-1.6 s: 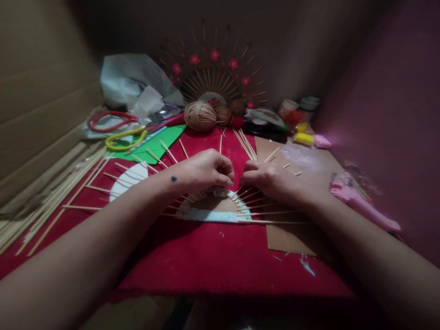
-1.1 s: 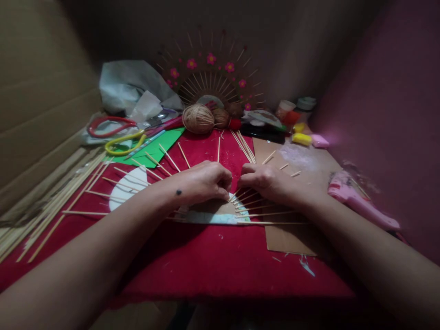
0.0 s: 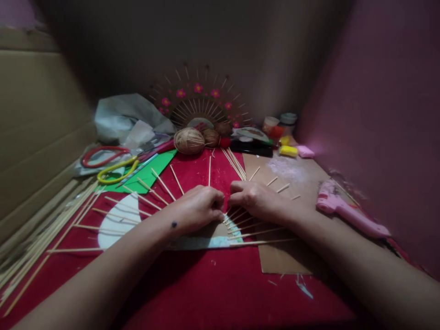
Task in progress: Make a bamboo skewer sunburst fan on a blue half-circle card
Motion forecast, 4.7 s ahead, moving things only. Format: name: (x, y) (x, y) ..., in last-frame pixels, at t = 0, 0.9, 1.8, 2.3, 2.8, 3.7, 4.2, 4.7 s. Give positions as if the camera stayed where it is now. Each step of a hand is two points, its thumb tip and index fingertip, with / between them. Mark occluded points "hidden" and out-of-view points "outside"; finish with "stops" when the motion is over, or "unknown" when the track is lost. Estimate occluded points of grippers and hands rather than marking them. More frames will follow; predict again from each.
left hand: (224, 217)/(217, 217) (223, 216)/(216, 216) (224, 210)/(218, 214) (216, 222)/(214, 216) (224, 215)/(219, 214) (205, 167)/(197, 175) (201, 165)/(193, 169) (199, 167)/(193, 171)
right hand: (233, 202)/(235, 212) (231, 202)/(236, 211) (235, 203)/(239, 213) (236, 203)/(239, 213) (234, 204)/(238, 213) (245, 187)/(243, 196) unknown

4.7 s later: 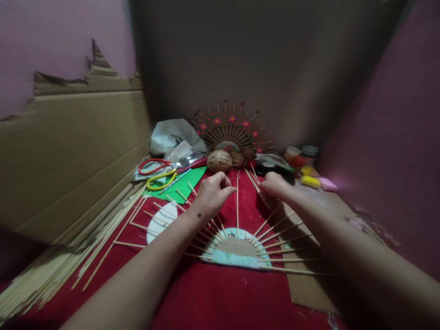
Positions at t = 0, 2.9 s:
pink hot glue gun: (359, 225) (298, 233)
bamboo skewer: (259, 183) (221, 176)
left hand: (235, 187)/(230, 190) (228, 176)/(227, 182)
right hand: (254, 184)/(258, 182) (288, 250)/(314, 265)

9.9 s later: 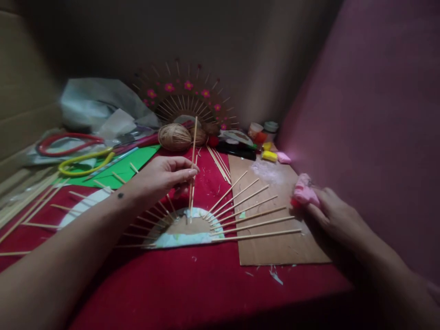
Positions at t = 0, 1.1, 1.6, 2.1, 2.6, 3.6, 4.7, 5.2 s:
bamboo skewer: (193, 170) (205, 186) (218, 183) (218, 188) (219, 188) (219, 191) stops
left hand: (200, 174)/(198, 176) (211, 190)/(209, 192) (200, 176)/(198, 183) (202, 178)/(200, 185) (202, 178)/(199, 186) (202, 176)/(197, 184) stops

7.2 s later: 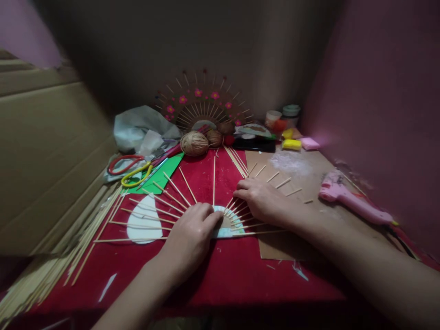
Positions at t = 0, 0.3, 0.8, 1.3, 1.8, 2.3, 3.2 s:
left hand: (214, 222)/(222, 218) (217, 223)/(224, 218) (215, 225)/(225, 216) (214, 221)/(223, 217) (211, 220)/(212, 221) (218, 240)/(219, 241) (228, 190)/(215, 198)
right hand: (243, 198)/(236, 201) (243, 198)/(238, 203) (241, 198)/(239, 204) (258, 181)/(239, 178) (263, 174)/(246, 173) (264, 163)/(253, 163) unknown

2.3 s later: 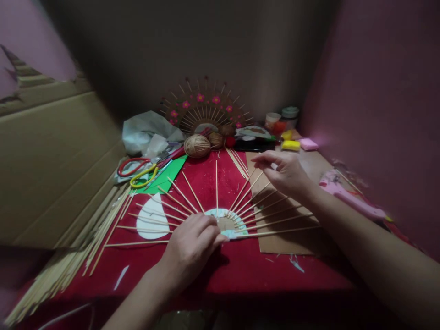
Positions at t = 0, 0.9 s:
left hand: (220, 236)/(220, 236) (228, 189)/(217, 197)

